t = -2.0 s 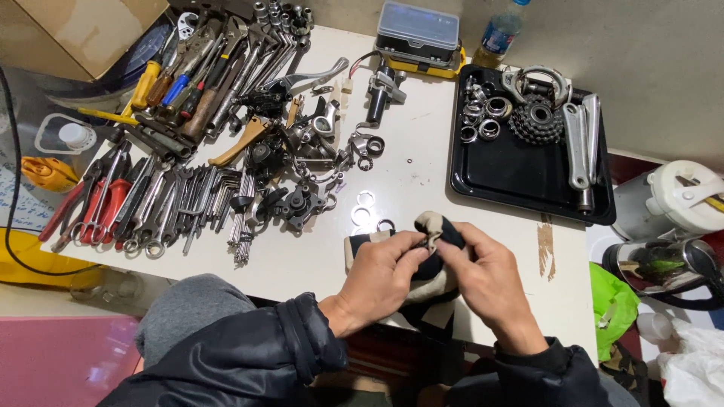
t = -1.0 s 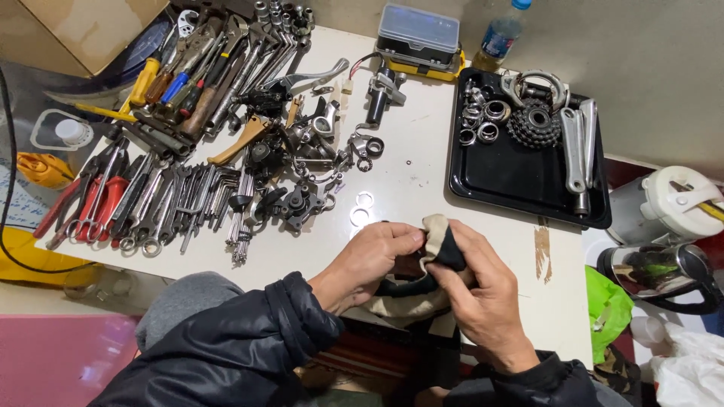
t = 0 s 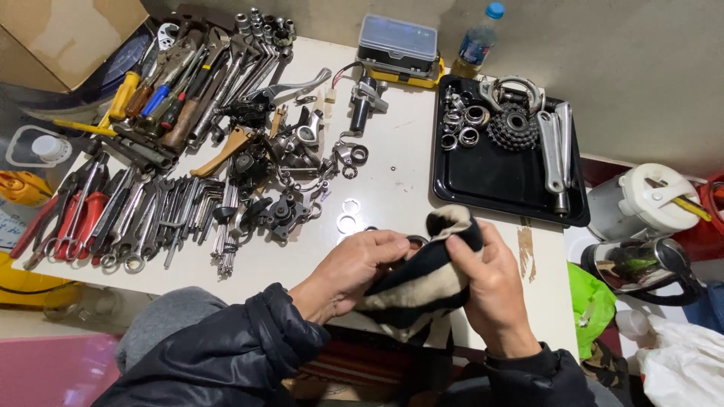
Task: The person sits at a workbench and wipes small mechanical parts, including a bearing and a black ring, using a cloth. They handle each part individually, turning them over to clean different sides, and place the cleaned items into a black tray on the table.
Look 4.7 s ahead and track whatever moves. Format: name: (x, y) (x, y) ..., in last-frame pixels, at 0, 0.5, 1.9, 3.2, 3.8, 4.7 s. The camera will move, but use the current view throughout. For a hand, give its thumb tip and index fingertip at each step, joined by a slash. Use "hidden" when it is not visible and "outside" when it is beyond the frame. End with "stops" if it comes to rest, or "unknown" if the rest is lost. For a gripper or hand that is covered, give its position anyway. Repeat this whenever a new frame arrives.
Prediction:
black and cream striped cloth: (425, 275) (421, 266) (423, 272) (413, 278) (416, 281) (407, 288)
black bearing ring: (414, 244) (407, 227) (410, 245) hidden (418, 250) hidden
left hand: (409, 246)/(414, 256) (399, 227)/(409, 226) (411, 253)/(411, 238) (410, 235)/(417, 221) (417, 249)/(428, 224) (403, 228)/(410, 226)
right hand: (449, 239)/(448, 220) (436, 256)/(450, 209) (438, 246)/(449, 223) (429, 253)/(441, 228) (440, 244)/(455, 229) (434, 261)/(426, 250)

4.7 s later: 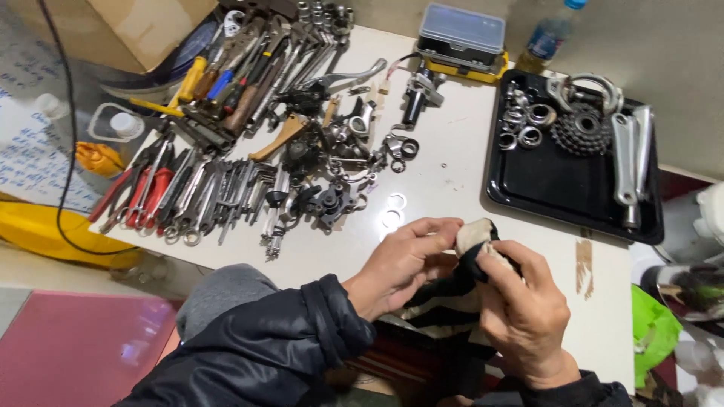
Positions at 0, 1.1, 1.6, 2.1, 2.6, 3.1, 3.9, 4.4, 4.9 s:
black and cream striped cloth: (455, 292) (453, 290) (462, 296) (466, 295) (471, 300) (464, 280) (462, 281) (460, 293) (460, 305)
black bearing ring: hidden hidden hidden hidden (476, 257) (454, 234) (460, 240) (461, 233) (468, 253)
left hand: (455, 229)/(461, 227) (460, 237)/(465, 227) (472, 250)/(480, 232) (478, 260)/(473, 235) (480, 273)/(486, 243) (451, 236)/(464, 219) (460, 248)/(470, 228) (461, 242)/(474, 218) (475, 272)/(487, 238)
right hand: (487, 267)/(480, 254) (485, 264)/(477, 244) (487, 265)/(489, 257) (487, 254)/(485, 246) (489, 263)/(487, 256) (490, 254)/(489, 227) (498, 243)/(491, 225) (484, 255)/(481, 234) (482, 270)/(467, 244)

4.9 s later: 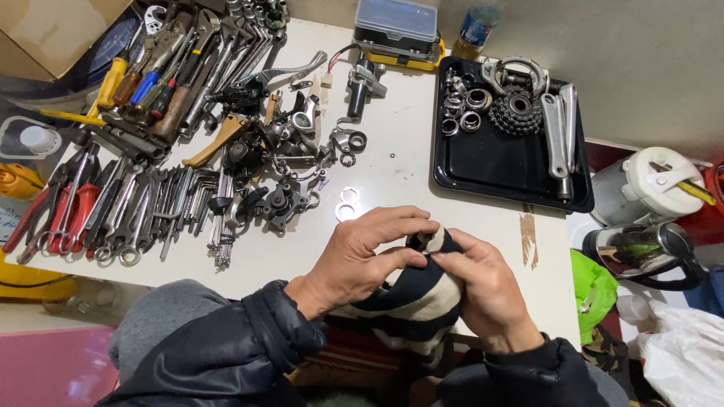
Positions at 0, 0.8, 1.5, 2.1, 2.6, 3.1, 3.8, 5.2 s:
black and cream striped cloth: (416, 294) (404, 291) (423, 287) (385, 285) (402, 284) (416, 279) (415, 282) (404, 294)
black bearing ring: (416, 243) (408, 242) (398, 223) (391, 209) (379, 208) (386, 212) (401, 223) (412, 245)
left hand: (425, 261)/(432, 226) (408, 213)/(416, 243) (409, 217)/(407, 205) (386, 186)/(396, 205) (370, 182)/(385, 207) (377, 187)/(386, 212) (390, 202)/(406, 221) (411, 227)/(421, 229)
right hand: (434, 257)/(419, 233) (431, 260)/(421, 240) (460, 242)/(448, 217) (413, 243)/(402, 231) (440, 241)/(431, 223) (441, 239)/(445, 218) (436, 240)/(435, 226) (430, 246)/(417, 238)

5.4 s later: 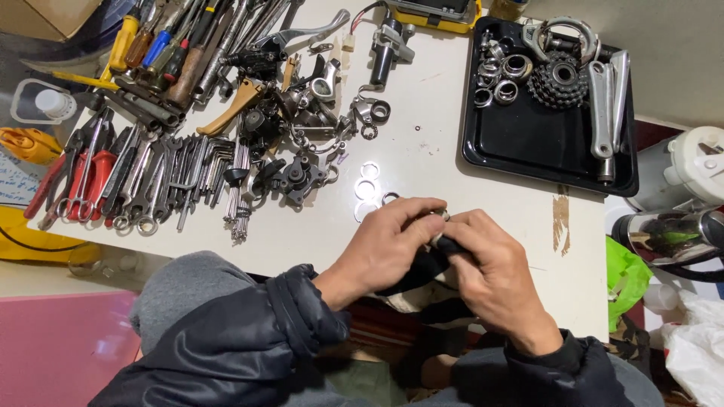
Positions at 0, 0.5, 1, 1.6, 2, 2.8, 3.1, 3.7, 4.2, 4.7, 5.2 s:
black and cream striped cloth: (425, 279) (423, 279) (427, 273) (418, 275) (422, 274) (431, 267) (420, 272) (423, 274) (429, 267) (433, 264) (419, 269)
black bearing ring: (434, 220) (438, 221) (424, 210) (422, 218) (424, 212) (437, 206) (433, 209) (425, 215) (424, 204) (407, 177) hidden
left hand: (442, 216)/(444, 199) (440, 211)/(446, 201) (420, 180)/(429, 207) (427, 179)/(425, 222) (429, 174)/(429, 215) (441, 198)/(439, 186) (436, 193)/(430, 230) (423, 176)/(432, 218) (421, 187)/(432, 190) (421, 184)/(403, 159) (455, 228)/(450, 202)
right hand: (452, 242)/(431, 233) (459, 238)/(435, 235) (467, 230)/(453, 214) (460, 239)/(429, 228) (460, 237)/(441, 217) (471, 231)/(463, 205) (437, 237)/(433, 226) (455, 234)/(449, 207) (458, 228)/(453, 205) (483, 212)/(482, 197) (441, 232)/(443, 202)

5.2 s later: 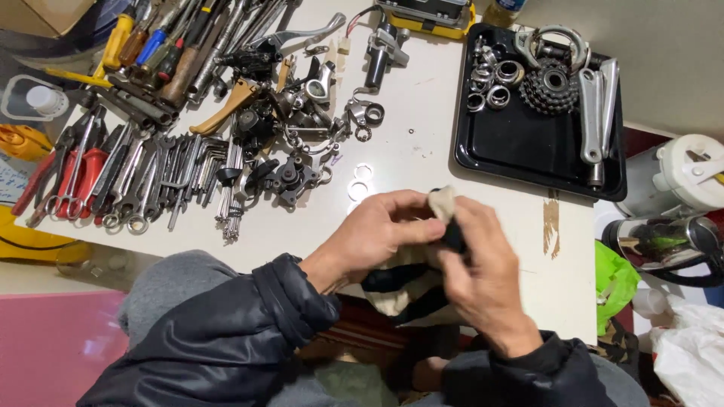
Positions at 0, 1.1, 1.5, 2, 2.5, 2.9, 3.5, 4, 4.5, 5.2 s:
black and cream striped cloth: (414, 271) (423, 271) (426, 274) (428, 271) (440, 265) stops
black bearing ring: hidden (420, 217) (436, 221) (430, 219) (437, 225) (438, 229) (441, 229) (435, 229) (441, 236) (435, 230)
left hand: (451, 231)/(446, 205) (422, 189)/(423, 203) (428, 201)/(422, 216) (436, 226)/(439, 207) (438, 230)/(441, 212) (439, 236)/(440, 218) (441, 234)/(442, 213) (436, 233)/(440, 216) (440, 237)/(446, 227) (437, 236)/(442, 222)
right hand: (436, 235)/(439, 205) (453, 226)/(456, 216) (450, 218)/(443, 210) (450, 226)/(444, 225) (469, 217)/(465, 197) (458, 237)/(453, 227) (454, 238)/(460, 218) (461, 227)/(462, 213) (470, 221)/(469, 207) (459, 225)/(461, 206)

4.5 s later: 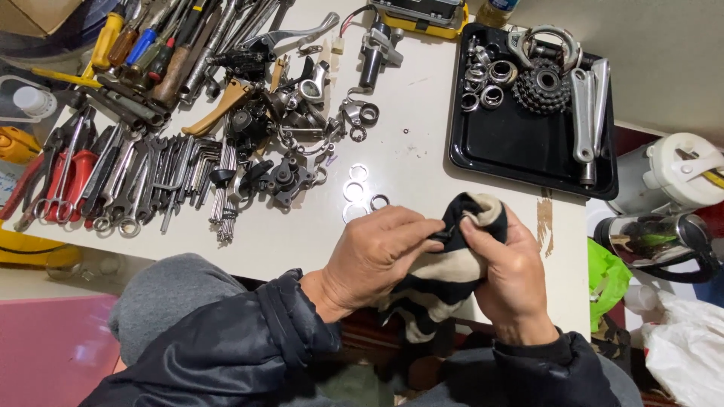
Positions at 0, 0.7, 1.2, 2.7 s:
black and cream striped cloth: (443, 267) (443, 267) (447, 267) (468, 266)
black bearing ring: (439, 236) (432, 230) (437, 237) (427, 221)
left hand: (438, 237)/(444, 227) (434, 236)/(439, 222) (437, 246)/(447, 233) (427, 224)/(429, 207)
right hand: (467, 221)/(466, 207) (456, 225)/(458, 206) (461, 225)/(464, 199) (503, 206)/(510, 190)

